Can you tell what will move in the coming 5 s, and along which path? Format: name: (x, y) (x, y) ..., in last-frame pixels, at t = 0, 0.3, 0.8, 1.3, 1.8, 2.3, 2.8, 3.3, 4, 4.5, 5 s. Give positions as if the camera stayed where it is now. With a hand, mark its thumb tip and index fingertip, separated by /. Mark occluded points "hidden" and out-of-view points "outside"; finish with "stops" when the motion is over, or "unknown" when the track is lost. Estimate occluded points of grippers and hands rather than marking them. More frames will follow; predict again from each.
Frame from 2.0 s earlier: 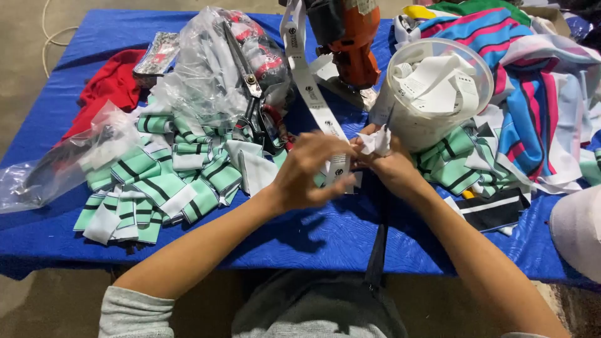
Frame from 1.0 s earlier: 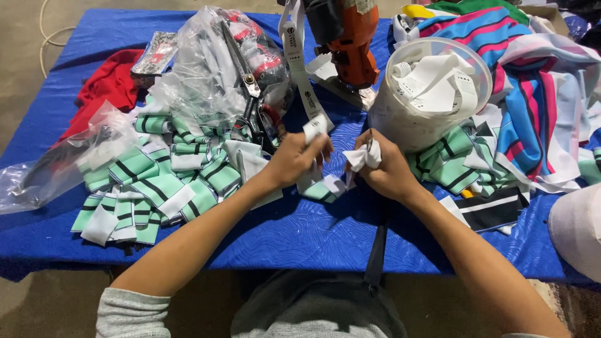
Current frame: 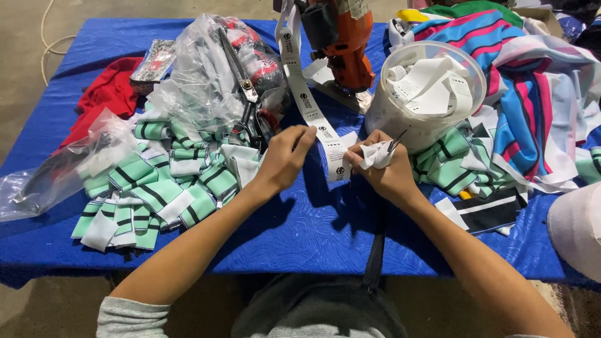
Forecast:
white printed label ribbon: (326, 134) (322, 135) (322, 139) (317, 137) (327, 145) (333, 151) (335, 152) stops
thread snips wrapped in white cloth: (379, 153) (362, 162) (367, 147) (363, 159) (365, 166) (366, 172) stops
left hand: (316, 130)/(318, 138) (332, 149)/(322, 126) (330, 151)/(330, 135) (327, 146)/(325, 132) (336, 161)/(339, 136) (340, 170)/(345, 145) stops
right hand: (345, 154)/(366, 160) (335, 166)/(354, 164) (343, 157)/(352, 131) (355, 144)/(342, 139) (356, 159)/(348, 153) (357, 160)/(343, 158) (351, 162)/(339, 156) stops

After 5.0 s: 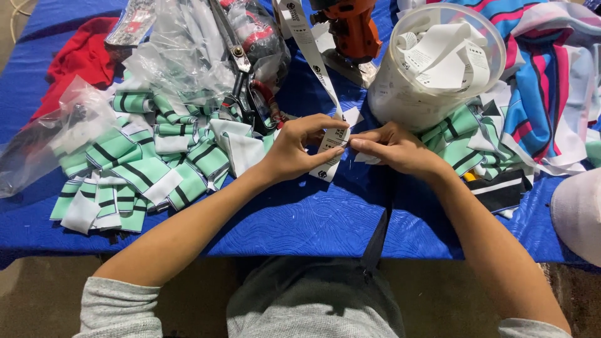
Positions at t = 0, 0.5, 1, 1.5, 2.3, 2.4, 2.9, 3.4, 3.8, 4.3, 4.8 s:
right hand: (352, 143)/(342, 137) (350, 144)/(340, 139) (350, 144)/(340, 142) (351, 143)/(342, 141) (348, 143)/(341, 149) (347, 144)/(341, 148) (347, 143)/(343, 152) (345, 141)/(340, 146) (346, 142)/(342, 150) (347, 142)/(348, 156) (345, 141)/(345, 158)

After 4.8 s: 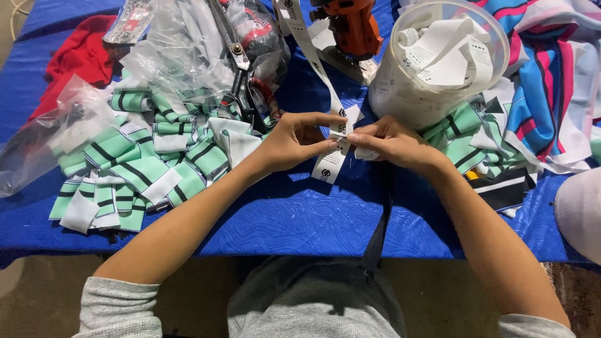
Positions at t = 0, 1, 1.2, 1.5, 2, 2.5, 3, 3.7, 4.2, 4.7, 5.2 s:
left hand: (335, 147)/(346, 119) (335, 149)/(346, 115) (336, 149)/(347, 115) (335, 145)/(343, 115) (330, 134)/(339, 120) (331, 137)/(339, 124) (331, 138)/(339, 125) (331, 139)/(341, 124) (331, 141)/(341, 122) stops
right hand: (345, 140)/(346, 157) (344, 139)/(341, 155) (344, 140)/(342, 155) (347, 137)/(339, 148) (346, 135)/(338, 145) (345, 137)/(345, 156) (345, 135)/(343, 154) (344, 137)/(350, 157) (343, 137)/(352, 159) (341, 138)/(347, 160) (342, 139)/(345, 157)

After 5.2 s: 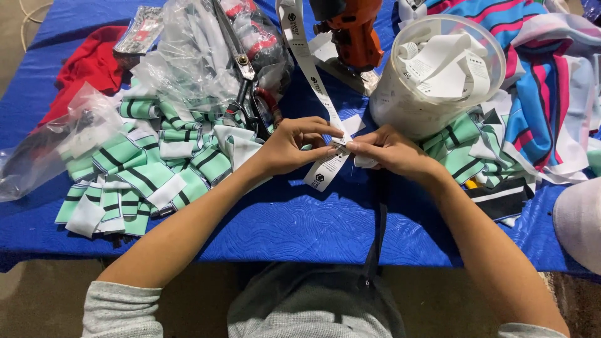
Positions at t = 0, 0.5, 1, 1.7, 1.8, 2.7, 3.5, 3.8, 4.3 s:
left hand: (333, 153)/(344, 132) (333, 154)/(341, 131) (334, 152)/(344, 128) (333, 143)/(339, 114) (331, 144)/(339, 125) (333, 148)/(345, 127) stops
right hand: (344, 147)/(346, 165) (345, 146)/(349, 166) (343, 145)/(349, 166) (347, 144)/(339, 155) (348, 143)/(338, 152) (348, 143)/(338, 149) (346, 144)/(343, 157) (349, 147)/(342, 151) (348, 147)/(339, 148)

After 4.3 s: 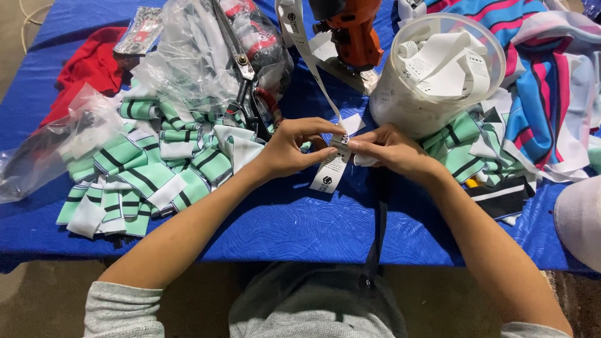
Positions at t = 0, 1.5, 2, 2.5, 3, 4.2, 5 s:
white printed label ribbon: (340, 141) (339, 141) (340, 141) (340, 139) (329, 116) (331, 116) (312, 125)
thread snips wrapped in white cloth: (363, 158) (362, 158) (363, 158) (363, 156) (361, 143) (360, 149) (360, 149)
left hand: (334, 151)/(346, 130) (335, 151)/(346, 130) (334, 151)/(345, 130) (333, 150)/(344, 126) (326, 124)/(326, 96) (342, 158)/(348, 132) (341, 165)/(348, 141)
right hand: (348, 147)/(339, 148) (347, 147)/(339, 147) (348, 147)/(339, 147) (345, 143)/(338, 152) (340, 139)/(338, 122) (440, 93)/(444, 103) (432, 97)/(429, 93)

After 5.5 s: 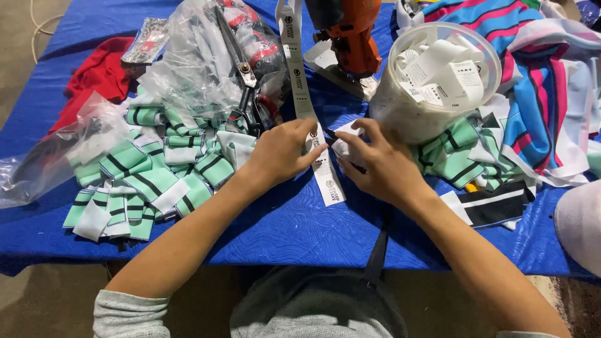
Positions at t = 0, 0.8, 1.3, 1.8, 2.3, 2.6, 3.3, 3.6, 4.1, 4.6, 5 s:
white printed label ribbon: (313, 134) (334, 132) (324, 137) (320, 139) (334, 143) (330, 144) (324, 136) (326, 136) (331, 133) (325, 148) (324, 134)
thread snips wrapped in white cloth: (346, 149) (373, 140) (364, 153) (359, 178) (371, 149) (366, 152) (362, 152) (361, 152) (368, 133) (359, 144) (354, 152)
left hand: (325, 148)/(315, 134) (335, 147)/(330, 116) (319, 121)/(317, 101) (312, 114)/(312, 93) (333, 141)/(333, 108) (324, 131)/(326, 104) (318, 122)/(312, 110) (325, 127)/(323, 114) (332, 138)/(332, 115) (328, 153)/(330, 134) (325, 142)/(327, 113)
right hand: (344, 162)/(340, 134) (343, 141)/(346, 139) (337, 161)/(340, 161) (333, 192)/(338, 192) (345, 154)/(347, 152) (340, 161)/(344, 159) (337, 161)/(337, 157) (335, 162)/(336, 158) (342, 141)/(341, 141) (336, 155)/(338, 149) (332, 159)/(338, 163)

